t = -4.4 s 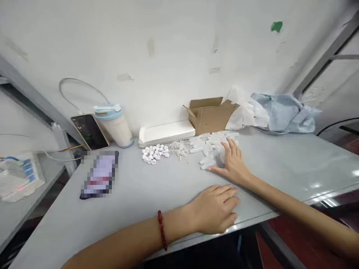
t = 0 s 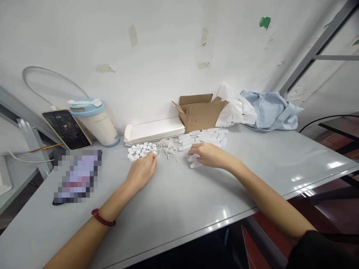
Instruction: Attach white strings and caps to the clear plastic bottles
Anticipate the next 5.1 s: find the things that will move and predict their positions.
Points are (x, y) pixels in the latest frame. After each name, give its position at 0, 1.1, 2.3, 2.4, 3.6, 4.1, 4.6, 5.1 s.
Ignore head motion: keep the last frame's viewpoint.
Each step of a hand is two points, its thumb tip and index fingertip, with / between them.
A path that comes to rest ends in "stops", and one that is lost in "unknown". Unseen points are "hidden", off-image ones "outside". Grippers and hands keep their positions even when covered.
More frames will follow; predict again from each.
clear plastic bottle: (194, 158) (179, 159) (180, 160) (180, 160) (173, 167) (172, 170) (161, 182) (143, 184)
white string with plug: (155, 154) (163, 161) (158, 159) (158, 159) (170, 160) (170, 160) (160, 171) (147, 169)
left hand: (154, 159)/(155, 162) (161, 163)/(160, 170) (156, 159)/(154, 167) (157, 160)/(155, 168) (168, 173)/(173, 163) (173, 175)/(174, 162) (161, 189)/(163, 175) (143, 191)/(146, 178)
right hand: (201, 157)/(190, 158) (180, 163)/(173, 154) (180, 164)/(172, 155) (180, 164)/(172, 155) (174, 169)/(169, 161) (173, 170)/(169, 165) (171, 182)/(165, 180) (189, 157)/(187, 159)

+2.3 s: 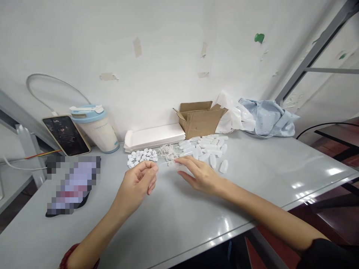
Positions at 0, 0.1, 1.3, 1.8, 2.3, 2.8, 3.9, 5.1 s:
clear plastic bottle: (182, 167) (182, 168) (175, 174) (174, 178) (162, 190) (143, 192) hidden hidden
clear plastic bottle: hidden hidden hidden hidden hidden hidden (191, 169) (176, 175)
white string with plug: (159, 166) (159, 166) (171, 167) (172, 167) (161, 179) (147, 176) hidden hidden
left hand: (157, 167)/(155, 175) (158, 167)/(156, 175) (170, 181)/(175, 170) (174, 183)/(176, 169) (162, 198)/(164, 183) (142, 200)/(146, 186) (167, 178)/(169, 172) (171, 174)/(170, 174)
right hand: (181, 171)/(174, 162) (182, 171)/(174, 162) (176, 177)/(171, 168) (174, 178)/(170, 173) (172, 190)/(166, 188) (190, 164)/(188, 165) (193, 174)/(189, 170) (176, 179)/(170, 173)

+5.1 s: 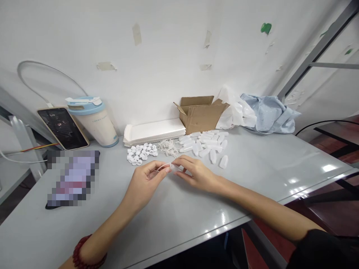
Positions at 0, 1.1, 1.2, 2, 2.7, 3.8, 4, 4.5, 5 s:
clear plastic bottle: (177, 169) (176, 171) (176, 171) (175, 169) (170, 173) (152, 179) (151, 179) stops
white string with plug: (165, 167) (164, 170) (163, 169) (173, 158) (169, 161) (151, 168) (151, 167) hidden hidden
left hand: (171, 168)/(171, 168) (173, 172)/(170, 170) (174, 172)/(169, 170) (177, 180)/(177, 163) (168, 179)/(172, 163) (154, 188)/(154, 172) (153, 188)/(155, 173) (158, 187)/(158, 168) (162, 182)/(161, 168)
right hand: (176, 173)/(170, 167) (175, 177)/(171, 168) (175, 177)/(171, 168) (178, 167)/(170, 163) (172, 177)/(168, 182) (175, 173)/(172, 176) (180, 165)/(176, 167) (181, 166)/(178, 166) (181, 162)/(182, 157)

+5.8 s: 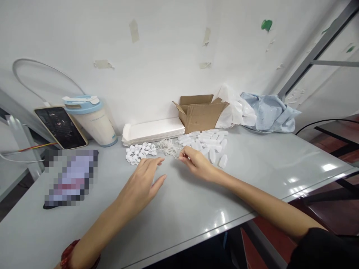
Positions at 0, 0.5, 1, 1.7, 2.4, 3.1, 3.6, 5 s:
clear plastic bottle: hidden hidden hidden hidden (184, 152) (169, 171) (171, 173) (158, 178)
white string with plug: (177, 157) (172, 170) (167, 170) (158, 163) (160, 164) (162, 163) (162, 164) (159, 165)
left hand: (163, 175)/(165, 162) (169, 174)/(173, 179) (166, 167)/(168, 172) (157, 159)/(158, 168) (158, 160)/(159, 168) (164, 166)/(163, 171) (168, 169)/(167, 172) (163, 183)/(164, 169)
right hand: (181, 157)/(181, 160) (175, 165)/(175, 170) (172, 172)/(169, 171) (181, 160)/(174, 164) (189, 157)/(178, 145) (176, 177)/(169, 165) (175, 178)/(168, 168) (170, 181)/(166, 175)

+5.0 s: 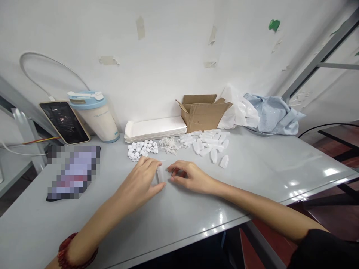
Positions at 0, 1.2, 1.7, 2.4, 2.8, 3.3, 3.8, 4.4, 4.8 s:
clear plastic bottle: hidden hidden hidden hidden hidden (192, 142) (191, 136) (177, 166) (174, 171)
white string with plug: hidden hidden hidden (176, 154) (170, 162) (163, 162) (163, 161) (163, 160) (162, 157)
left hand: (164, 181)/(165, 167) (161, 184)/(162, 171) (165, 180)/(163, 166) (166, 170)/(167, 163) (168, 168)/(170, 169) (164, 165)/(164, 170) (163, 165)/(164, 170) (162, 164)/(163, 166) (162, 167)/(166, 168)
right hand: (171, 179)/(167, 173) (171, 183)/(164, 174) (188, 151)/(182, 149) (183, 157)/(174, 151) (180, 164)/(167, 156) (194, 148)/(188, 141) (192, 138)/(189, 137) (179, 161)/(173, 160) (176, 168)/(168, 163)

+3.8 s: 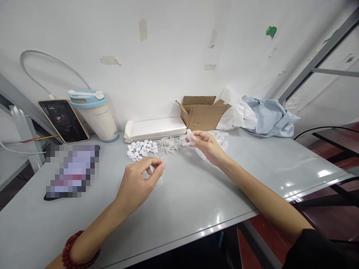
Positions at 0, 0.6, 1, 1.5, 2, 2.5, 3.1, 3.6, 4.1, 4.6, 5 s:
clear plastic bottle: (190, 137) (177, 166) (174, 170) (173, 168) (172, 170) (164, 177) (166, 176) (167, 177) (165, 175) stops
left hand: (163, 164)/(164, 169) (162, 163)/(162, 165) (162, 166)/(166, 168) (165, 168)/(169, 165) (174, 175)/(175, 161) (167, 181)/(170, 169) (168, 184)/(170, 169) (173, 185)/(170, 168) (167, 181)/(169, 171) stops
right hand: (192, 138)/(188, 137) (179, 161)/(173, 160) (176, 167)/(168, 163) (175, 165)/(170, 162) (175, 166)/(170, 161) (182, 157)/(178, 159) (175, 175)/(166, 166) stops

